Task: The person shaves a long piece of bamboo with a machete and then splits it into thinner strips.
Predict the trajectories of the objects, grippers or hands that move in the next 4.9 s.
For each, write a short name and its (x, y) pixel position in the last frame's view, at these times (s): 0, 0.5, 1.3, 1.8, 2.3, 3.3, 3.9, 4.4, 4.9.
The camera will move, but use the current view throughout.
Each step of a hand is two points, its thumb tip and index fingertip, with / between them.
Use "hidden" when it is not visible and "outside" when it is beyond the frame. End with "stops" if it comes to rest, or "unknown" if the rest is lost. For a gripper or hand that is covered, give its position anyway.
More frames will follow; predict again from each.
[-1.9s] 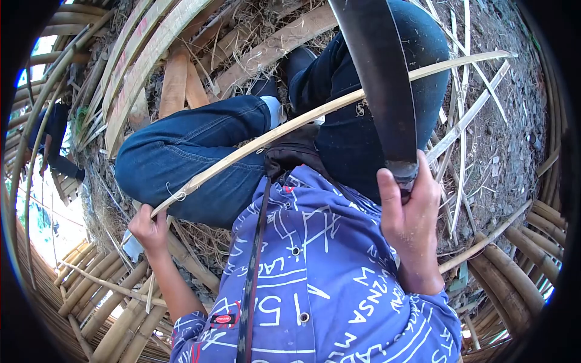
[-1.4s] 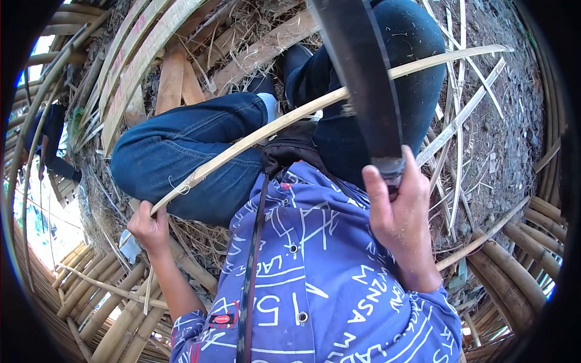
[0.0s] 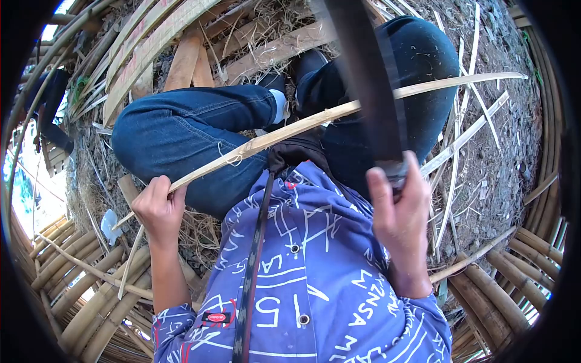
machete with dark blade: (372, 82) (330, 84) (343, 87) (346, 89) (380, 93) (321, 103) (473, 71) (505, 85) (471, 77)
long pale bamboo slat: (304, 124) (291, 125) (292, 119) (293, 119) (318, 115) (299, 112) (273, 65) (319, 106) (318, 100)
left hand: (186, 175)/(167, 190) (190, 172)/(169, 185) (193, 171)/(171, 184) (194, 171)/(171, 183) (209, 169)/(186, 179) (211, 156)/(182, 170) (141, 171)/(133, 176) (148, 180)/(136, 190) (147, 180)/(132, 192)
right hand: (368, 166)/(382, 164) (343, 174)/(362, 167) (338, 172)/(357, 165) (341, 174)/(361, 167) (363, 171)/(380, 170) (338, 185)/(358, 174) (456, 140)/(449, 141) (492, 147)/(484, 149) (475, 161)/(472, 159)

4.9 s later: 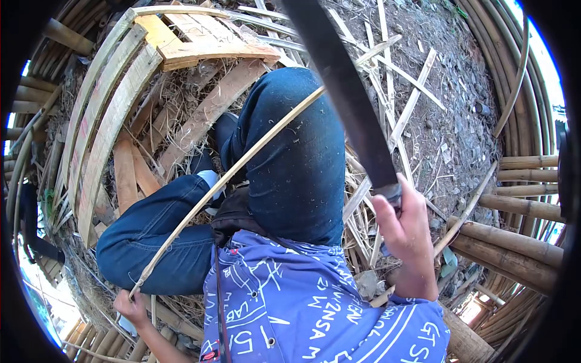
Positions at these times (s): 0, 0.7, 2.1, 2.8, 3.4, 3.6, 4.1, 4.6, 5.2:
machete with dark blade: (349, 98) (353, 88) (375, 66) (197, 169) (396, 49) (391, 56) (383, 71) (292, 110) (378, 55)
long pale bamboo slat: (241, 163) (239, 159) (238, 158) (249, 158) (264, 174) stops
left hand: (136, 284)/(130, 295) (137, 285)/(128, 293) (140, 291)/(125, 293) (143, 290)/(126, 293) (145, 290)/(128, 295) (143, 291)/(127, 296) (140, 291)/(121, 285) (144, 288)/(127, 294) (144, 288)/(127, 293)
right hand: (374, 193)/(379, 183) (367, 173)/(371, 172) (383, 118)/(389, 134) (257, 238)/(286, 225) (403, 99)/(406, 121) (397, 108)/(399, 129) (384, 123)/(387, 141) (307, 184)/(329, 181) (383, 110)/(392, 128)

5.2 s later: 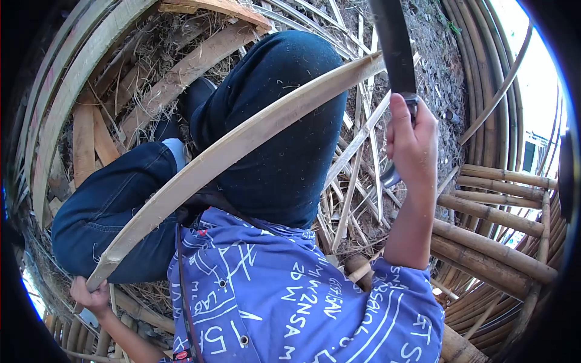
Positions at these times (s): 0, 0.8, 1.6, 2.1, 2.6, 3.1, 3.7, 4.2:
machete with dark blade: (396, 44) (348, 53) (392, 29) (325, 47) (227, 75) (286, 61) (421, 46) (403, 26)
long pale bamboo slat: (236, 142) (226, 145) (230, 142) (220, 143) (216, 137) (166, 126) (208, 112) (223, 123)
left hand: (103, 275)/(86, 282) (105, 274)/(86, 279) (124, 279)/(106, 279) (123, 274)/(107, 276) (124, 274)/(107, 275) (128, 292)/(113, 290) (122, 296)/(116, 297) (116, 294)/(114, 294)
right hand: (391, 93)/(391, 113) (349, 114)/(360, 123) (391, 70)/(394, 88) (328, 113)/(356, 120) (271, 161)/(308, 158) (301, 155)/(326, 133) (419, 94)/(403, 108) (406, 65)/(404, 80)

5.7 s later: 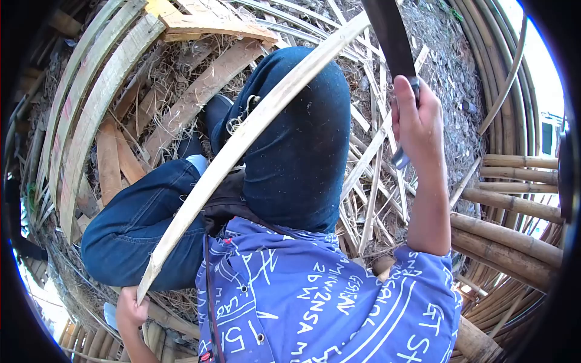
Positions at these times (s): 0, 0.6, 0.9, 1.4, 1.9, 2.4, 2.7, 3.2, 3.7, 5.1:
machete with dark blade: (392, 36) (374, 37) (356, 47) (338, 54) (331, 62) (339, 80) (374, 78) (365, 94) (349, 104) (222, 130)
long pale bamboo slat: (238, 145) (235, 153) (229, 154) (214, 156) (212, 164) (267, 186) (262, 179) (251, 173) (241, 177) (245, 159)
right hand: (395, 77)/(395, 100) (369, 87)/(384, 101) (353, 101)/(371, 113) (341, 99)/(358, 119) (338, 111)/(354, 124) (354, 139)/(365, 149) (366, 134)/(368, 145) (351, 143)/(358, 144) (332, 166)/(347, 164) (284, 218)/(309, 204)

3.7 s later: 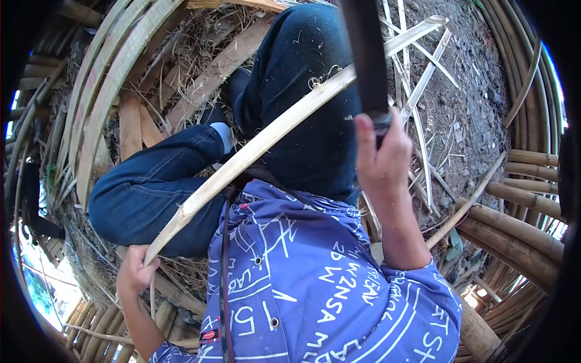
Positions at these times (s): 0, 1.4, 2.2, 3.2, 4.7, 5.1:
machete with dark blade: (368, 53) (241, 73) (282, 52) (337, 50) (295, 75) (281, 65)
long pale bamboo slat: (263, 142) (268, 124) (274, 120) (271, 120) (253, 141) (243, 127)
left hand: (157, 261)/(154, 258) (157, 255)/(157, 254) (181, 248)/(178, 250) (184, 244)/(180, 245) (189, 244)/(181, 245) (190, 237)/(183, 241)
right hand: (354, 113)/(370, 117) (303, 167)/(330, 156) (334, 146)/(357, 138) (337, 144)/(356, 142) (300, 172)/(321, 158) (288, 176)/(297, 151)

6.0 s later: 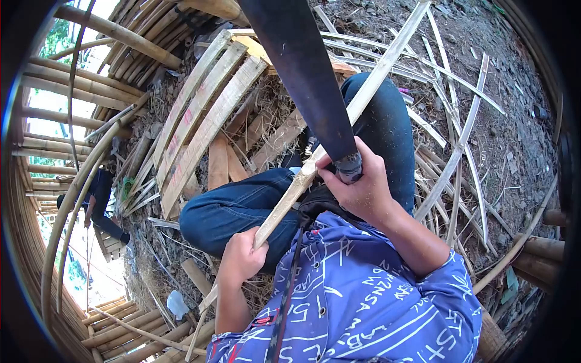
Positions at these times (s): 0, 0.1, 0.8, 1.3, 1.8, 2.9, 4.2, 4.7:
machete with dark blade: (307, 77) (303, 74) (500, 81) (439, 121) (381, 67) (418, 70) (370, 87) (402, 85)
long pale bamboo slat: (320, 155) (317, 158) (329, 108) (381, 95) (400, 112) (388, 121) (376, 126) (373, 129)
left hand: (262, 241)/(260, 237) (262, 240)/(261, 237) (275, 211)/(268, 212) (314, 170)/(293, 182) (334, 172)/(311, 182) (316, 187)/(315, 179) (295, 178)/(293, 174) (292, 184)/(287, 175)
right hand: (323, 165)/(328, 148) (324, 165)/(328, 149) (462, 118)/(465, 111) (424, 123)/(442, 117) (428, 137)/(437, 128) (426, 151)/(427, 137) (399, 168)/(395, 151) (403, 169)/(398, 150)

